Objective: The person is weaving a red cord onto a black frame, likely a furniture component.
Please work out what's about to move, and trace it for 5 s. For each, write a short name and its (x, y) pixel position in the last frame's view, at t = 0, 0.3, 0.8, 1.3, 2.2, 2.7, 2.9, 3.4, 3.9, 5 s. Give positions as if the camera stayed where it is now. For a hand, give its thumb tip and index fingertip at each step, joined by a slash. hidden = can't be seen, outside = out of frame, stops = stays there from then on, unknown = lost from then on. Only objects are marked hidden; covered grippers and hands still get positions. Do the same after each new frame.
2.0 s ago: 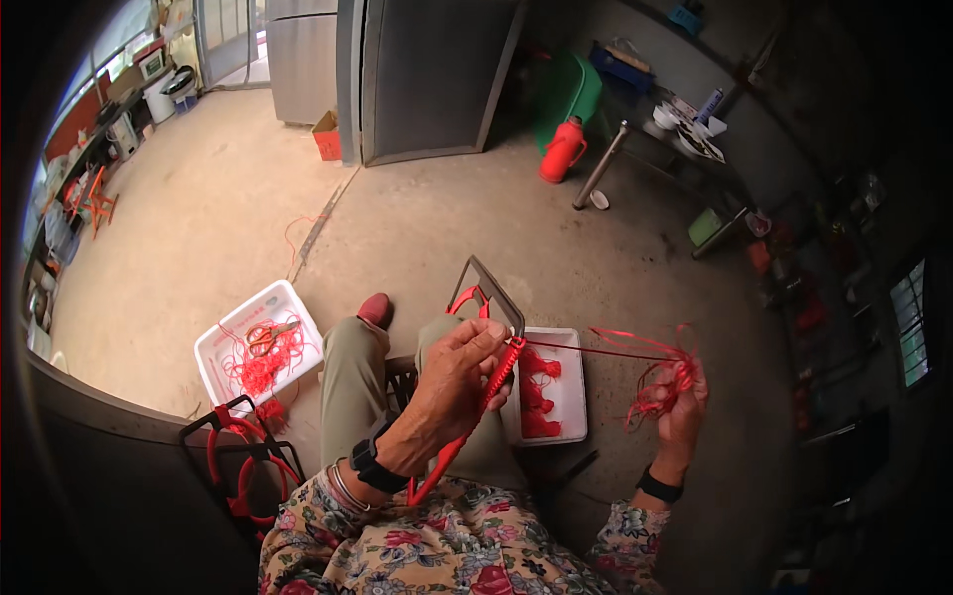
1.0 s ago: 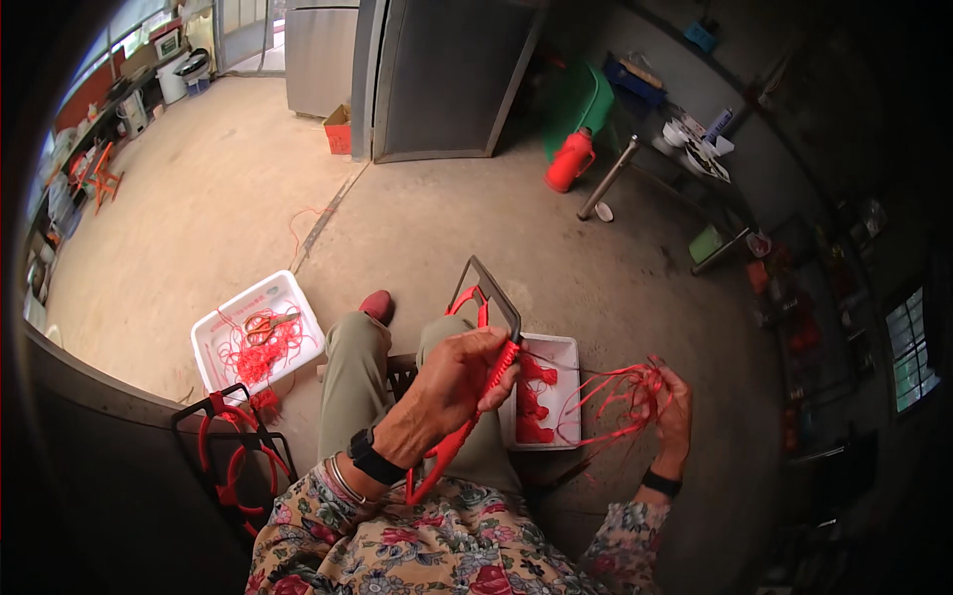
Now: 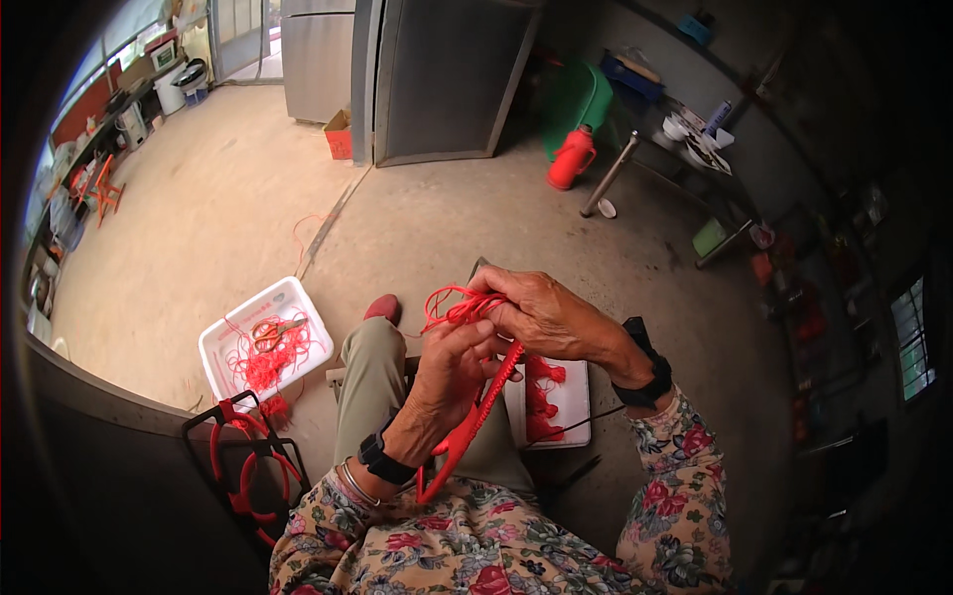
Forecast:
black frame with red weaving: (474, 381) (474, 388) (484, 378) (490, 374) (487, 377) (482, 377) (486, 380) (490, 370) (490, 371) (492, 387)
bundle of red cord: (469, 308) (471, 306) (498, 309) (507, 307) (626, 298) (697, 381) (648, 390) (555, 360) (663, 455) (489, 570)
left hand: (487, 324)/(501, 309) (469, 292)/(493, 293) (484, 297)/(497, 292) (497, 301)/(510, 298) (517, 326)/(521, 319) (506, 330)/(526, 344) (512, 354)/(527, 369) (516, 374)/(523, 389) (523, 369)/(529, 375) (521, 369)/(545, 386)
right hand: (490, 310)/(480, 312) (488, 331)/(480, 311) (552, 278)/(540, 238) (564, 309)/(558, 301) (655, 302)/(644, 291) (730, 374)/(717, 357) (686, 362)/(671, 354) (552, 348)/(550, 344) (683, 440)/(688, 432) (494, 589)/(500, 568)

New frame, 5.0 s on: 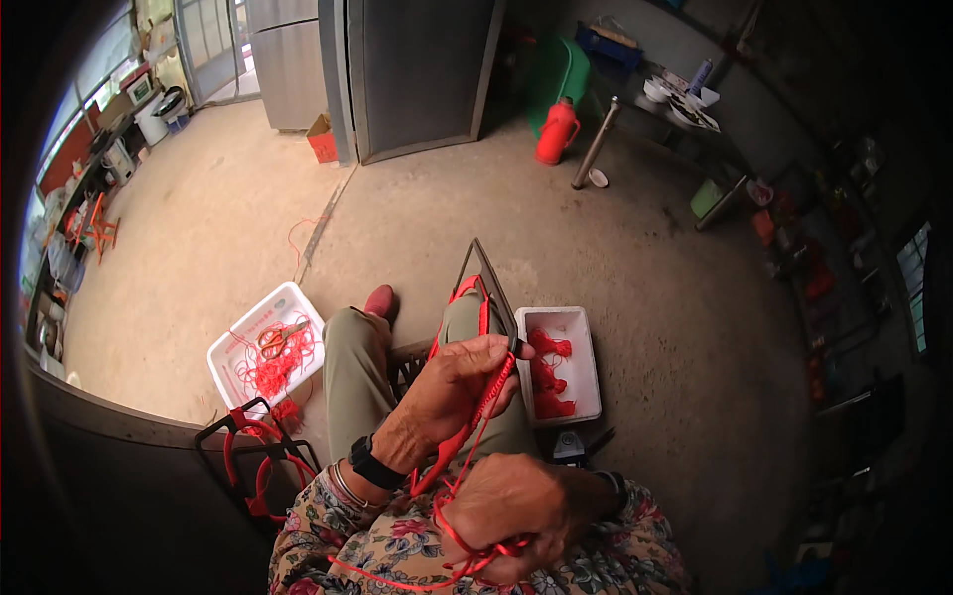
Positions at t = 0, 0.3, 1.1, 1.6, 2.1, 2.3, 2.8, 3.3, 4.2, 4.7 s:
black frame with red weaving: (474, 361) (471, 359) (453, 373) (457, 357) (460, 352) (458, 351) (458, 351) (443, 355) (495, 357) (506, 353)
bundle of red cord: (469, 550) (445, 546) (638, 249) (497, 325) (493, 322) (493, 317) (480, 294) (459, 279) (815, 326) (652, 335)
left hand: (500, 341)/(528, 357) (497, 344)/(517, 360) (446, 296)/(461, 310) (464, 305)/(471, 313) (488, 321)/(486, 315) (488, 324)/(484, 323) (468, 292)/(478, 310) (439, 279)/(451, 296) (511, 310)/(527, 317) (553, 315)/(560, 303)
right hand: (476, 571)/(478, 548) (428, 550)/(429, 545) (643, 189)/(634, 167) (471, 325)/(480, 304) (471, 320)/(501, 292) (472, 321)/(503, 288) (460, 320)/(491, 259) (479, 302)/(485, 268) (868, 295)/(862, 281) (663, 311)/(657, 293)

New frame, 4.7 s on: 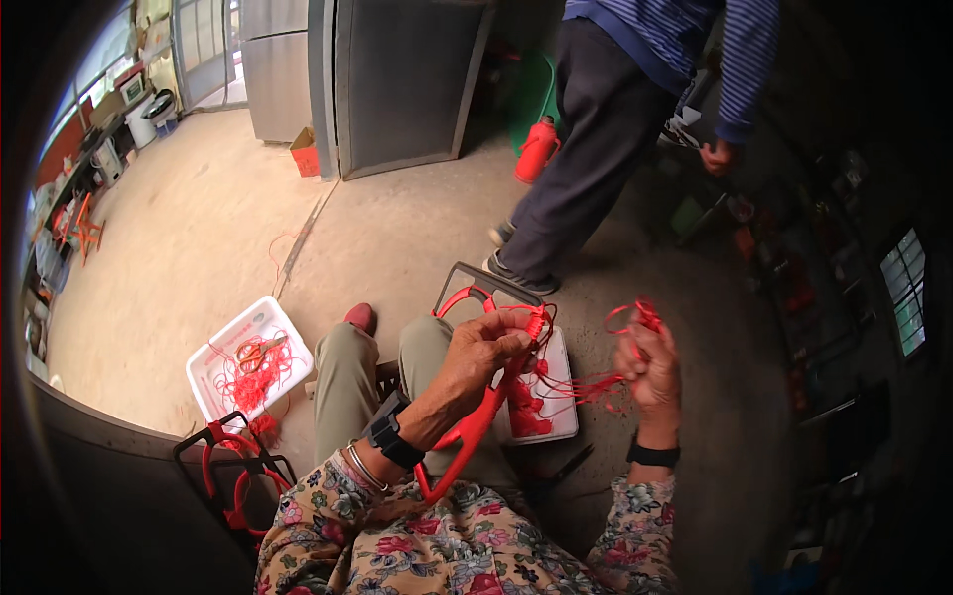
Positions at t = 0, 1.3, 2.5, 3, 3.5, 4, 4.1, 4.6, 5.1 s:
black frame with red weaving: (479, 372) (452, 370) (484, 384) (479, 378) (478, 381) (474, 382) stops
bundle of red cord: (627, 354) (539, 364) (614, 415) (581, 434) (582, 430) (580, 420) (580, 423) (596, 430) (610, 415)
left hand: (526, 335)/(533, 323) (499, 375)/(509, 364) (535, 417)/(544, 424) (523, 407)/(531, 414) (513, 411)/(519, 418) (514, 402)/(521, 421) (512, 403)/(518, 420) (510, 403)/(517, 416) (520, 412)/(527, 420)
right hand: (638, 330)/(632, 313) (521, 376)/(516, 357) (617, 406)/(601, 397) (566, 440)/(560, 441) (572, 443)/(568, 451) (571, 430)/(563, 433) (563, 431)/(558, 433) (582, 445)/(576, 442) (601, 416)/(601, 402)

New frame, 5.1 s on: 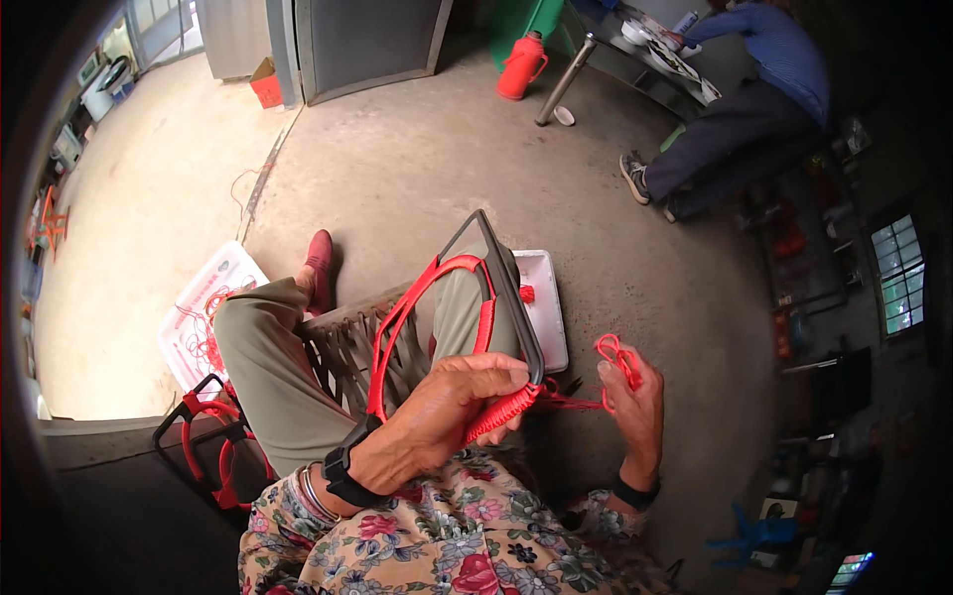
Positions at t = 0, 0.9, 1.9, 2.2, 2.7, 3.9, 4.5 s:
black frame with red weaving: (454, 339) (460, 341) (455, 349) (453, 350) (449, 357) (459, 347) (477, 344)
bundle of red cord: (615, 366) (574, 428) (572, 429) (572, 425) (590, 401) (562, 387) (564, 401)
left hand: (515, 371)/(524, 380) (531, 373)/(543, 391) (531, 377)/(542, 391) (526, 386)/(542, 399) (529, 368)/(549, 401) (507, 423)/(524, 416) (524, 379)/(532, 389)
right hand: (605, 367)/(604, 350) (557, 438)/(541, 430) (569, 434)/(544, 443) (576, 418)/(569, 445) (610, 375)/(582, 393) (537, 399)/(545, 390) (541, 414)/(542, 398)

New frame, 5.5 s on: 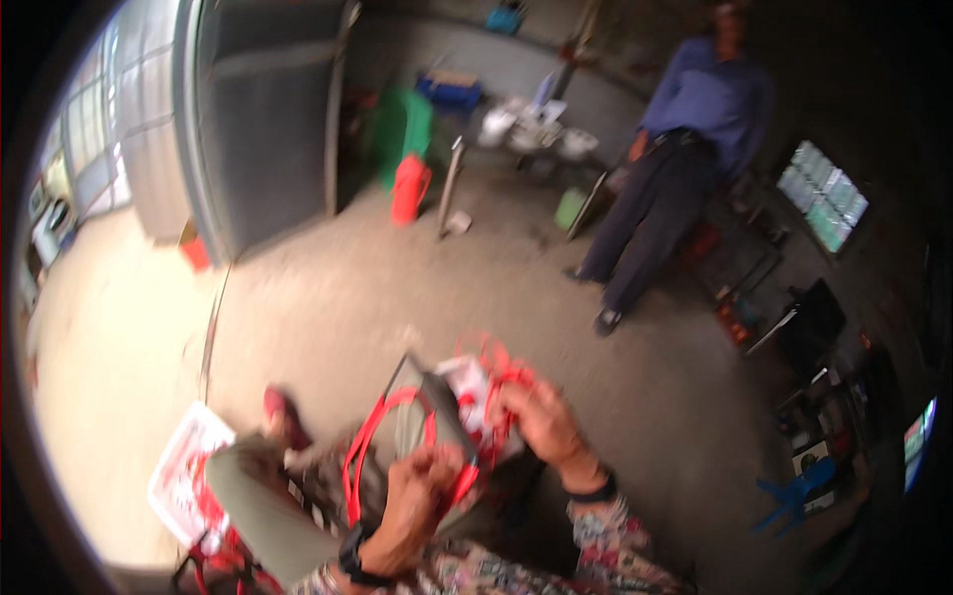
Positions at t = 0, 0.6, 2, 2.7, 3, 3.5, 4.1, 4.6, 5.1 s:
black frame with red weaving: (410, 454) (403, 474) (404, 460) (418, 447) (418, 446) (406, 448) (406, 443) (418, 444) (418, 442)
bundle of red cord: (502, 381) (394, 403) (482, 442) (603, 428) (489, 445) (494, 459) (567, 450) (473, 455) (492, 459)
left hand: (454, 461)/(459, 456) (431, 425)/(430, 409) (443, 472)/(452, 449) (469, 471)/(472, 472) (468, 473)/(469, 473) (463, 475)/(464, 475) stops
right hand: (505, 391)/(493, 395) (425, 417)/(406, 408) (493, 444)/(482, 434) (616, 406)/(605, 397) (503, 439)/(483, 413) (518, 459)/(513, 455) (581, 423)/(577, 426) (489, 454)/(455, 434) (522, 460)/(493, 459)

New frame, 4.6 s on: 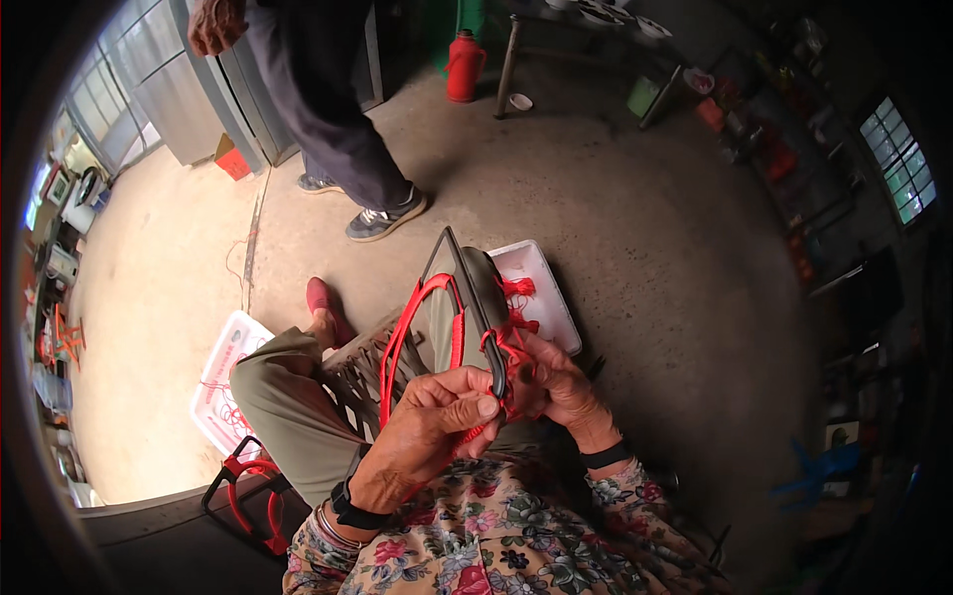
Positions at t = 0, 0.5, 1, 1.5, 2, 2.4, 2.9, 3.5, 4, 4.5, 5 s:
black frame with red weaving: (442, 353) (442, 350) (434, 352) (431, 359) (424, 362) (426, 362) (429, 381) (443, 378) (435, 370) (429, 369) (427, 368)
bundle of red cord: (517, 364) (538, 374) (566, 455) (514, 495) (509, 501) (563, 469) (626, 349) (524, 384) (497, 362) (489, 356) (486, 359)
left hand: (491, 401)/(496, 397) (490, 396)/(496, 391) (488, 396)/(501, 390) (496, 397)/(506, 390) (485, 391)/(499, 387) (490, 397)/(502, 386) (506, 365)/(502, 358) (456, 341)/(462, 354) (469, 362)/(460, 364) (491, 382)/(471, 371) (493, 376)/(470, 371)
right hand: (535, 366)/(498, 335) (574, 381)/(539, 374) (629, 481)/(599, 474) (533, 526)/(558, 497) (540, 536)/(564, 499) (578, 500)/(599, 480) (682, 323)/(661, 323) (511, 377)/(504, 354) (484, 380)/(480, 336) (488, 366)/(488, 344) (491, 350)/(479, 333)

